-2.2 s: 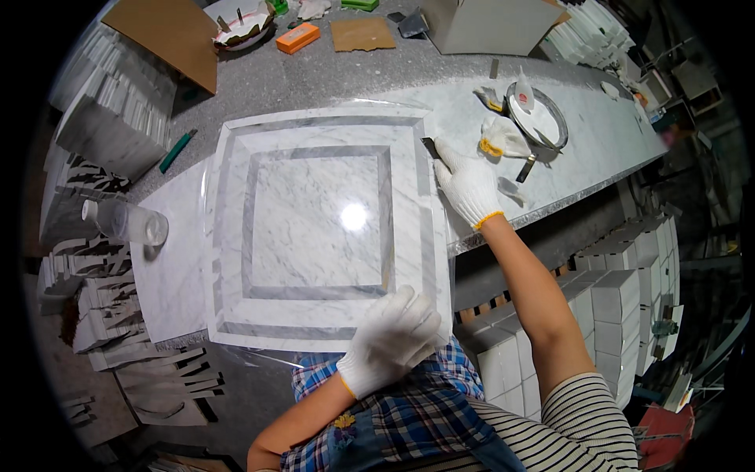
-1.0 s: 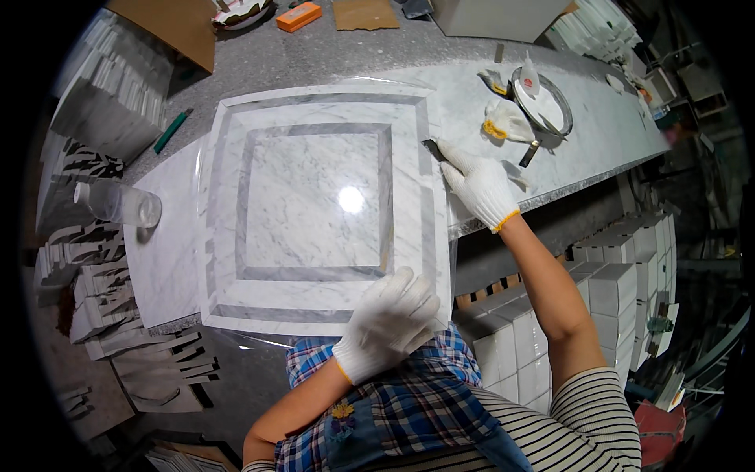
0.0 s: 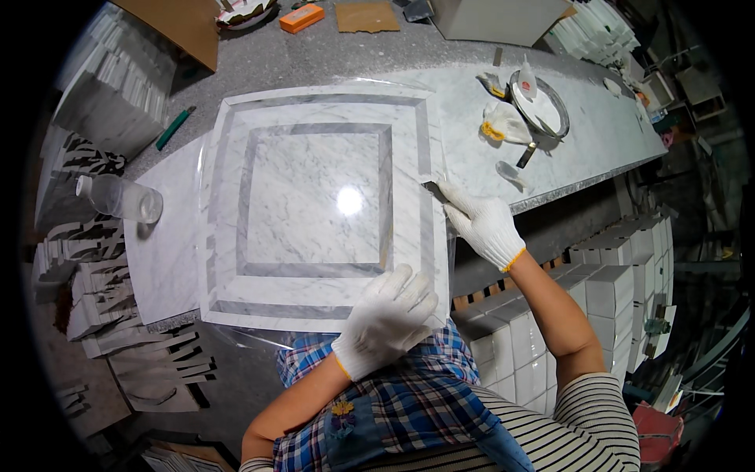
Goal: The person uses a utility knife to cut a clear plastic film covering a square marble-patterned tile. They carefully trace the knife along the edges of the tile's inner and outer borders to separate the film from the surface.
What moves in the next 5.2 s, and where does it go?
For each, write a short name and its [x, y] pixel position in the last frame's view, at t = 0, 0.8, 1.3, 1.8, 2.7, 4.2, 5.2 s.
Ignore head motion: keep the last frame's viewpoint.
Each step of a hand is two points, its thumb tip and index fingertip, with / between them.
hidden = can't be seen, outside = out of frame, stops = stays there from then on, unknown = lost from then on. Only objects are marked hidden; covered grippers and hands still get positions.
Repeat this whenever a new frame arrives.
thin metal utility knife blade: [435, 191] [437, 216] [438, 230] [431, 261] [442, 203] [434, 307] [452, 253]
left hand: [423, 328]/[428, 304] [421, 330]/[425, 303] [420, 330]/[427, 302] [424, 327]/[429, 298] [419, 325]/[425, 302] [406, 335]/[407, 313] [407, 340]/[435, 324]
right hand: [447, 207]/[440, 183] [448, 233]/[442, 205] [451, 246]/[444, 219] [448, 275]/[437, 249] [451, 222]/[450, 198] [445, 319]/[438, 289] [459, 277]/[445, 259]

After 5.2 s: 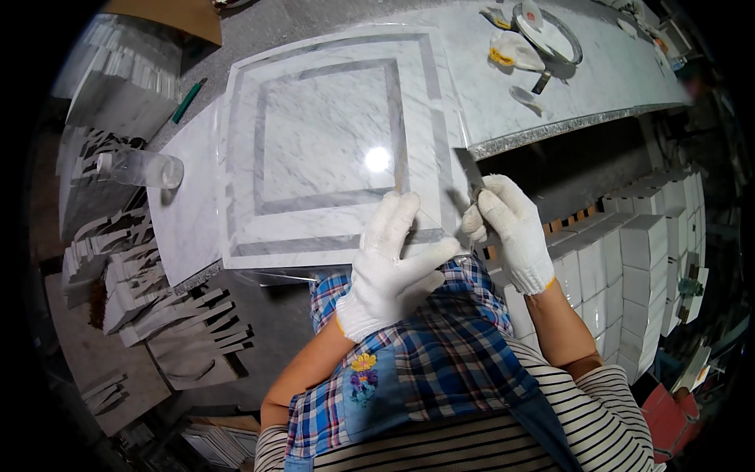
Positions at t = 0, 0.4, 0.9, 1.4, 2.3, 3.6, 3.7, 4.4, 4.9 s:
thin metal utility knife blade: [471, 173] [439, 166] [435, 171] [439, 176] [473, 159] [446, 164] [430, 176] [383, 193] [359, 217]
left hand: [429, 270]/[456, 246] [420, 287]/[439, 262] [427, 293]/[441, 266] [427, 285]/[438, 258] [427, 258]/[425, 236] [411, 245]/[407, 239] [393, 226]/[395, 223] [404, 203]/[407, 208] [355, 206]/[383, 230]
right hand: [479, 197]/[464, 182] [434, 217]/[425, 194] [427, 216]/[425, 205] [430, 223]/[431, 209] [456, 198]/[457, 191] [443, 208]/[433, 188] [439, 213]/[419, 189] [409, 238]/[404, 209] [428, 212]/[429, 179]

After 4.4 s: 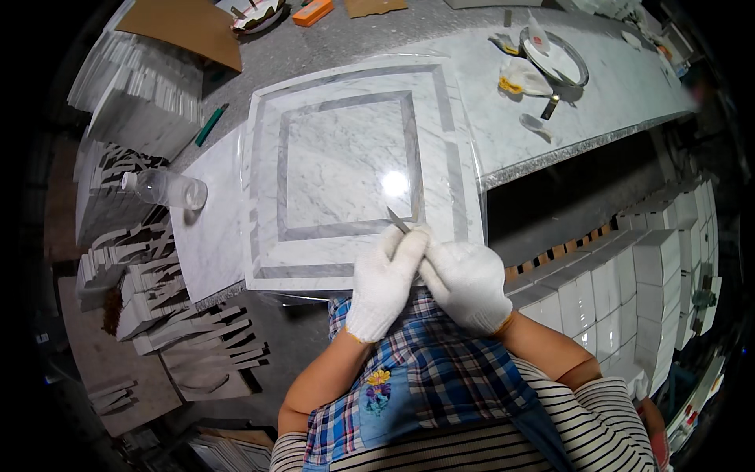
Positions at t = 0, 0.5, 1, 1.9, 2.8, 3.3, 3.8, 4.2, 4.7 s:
thin metal utility knife blade: [400, 223] [378, 247] [400, 257] [398, 263] [347, 220] [402, 140] [417, 83] stops
left hand: [420, 233]/[423, 237] [374, 236]/[400, 258] [404, 269]/[416, 282] [401, 273]/[414, 286] [361, 238]/[357, 227] [389, 144]/[386, 152] [412, 87]/[406, 87] [416, 88]/[409, 79] [416, 92]/[409, 82]
right hand: [425, 265]/[420, 238] [442, 241]/[443, 210] [422, 247]/[417, 222] [445, 229]/[444, 220] [504, 190]/[526, 165] [498, 160]/[497, 146] [460, 169]/[458, 141] stops

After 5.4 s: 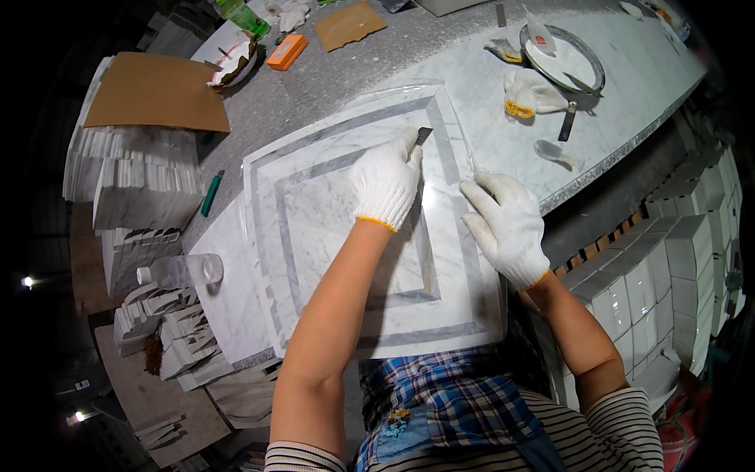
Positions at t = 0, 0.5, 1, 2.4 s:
thin metal utility knife blade: [421, 138] [427, 160] [435, 184] [451, 245]
left hand: [419, 151]/[411, 134] [424, 176]/[415, 160] [431, 200]/[424, 181] [445, 262]/[441, 242]
right hand: [472, 218]/[470, 186] [477, 213]/[474, 186] [478, 216]/[478, 191] [497, 230]/[501, 208]

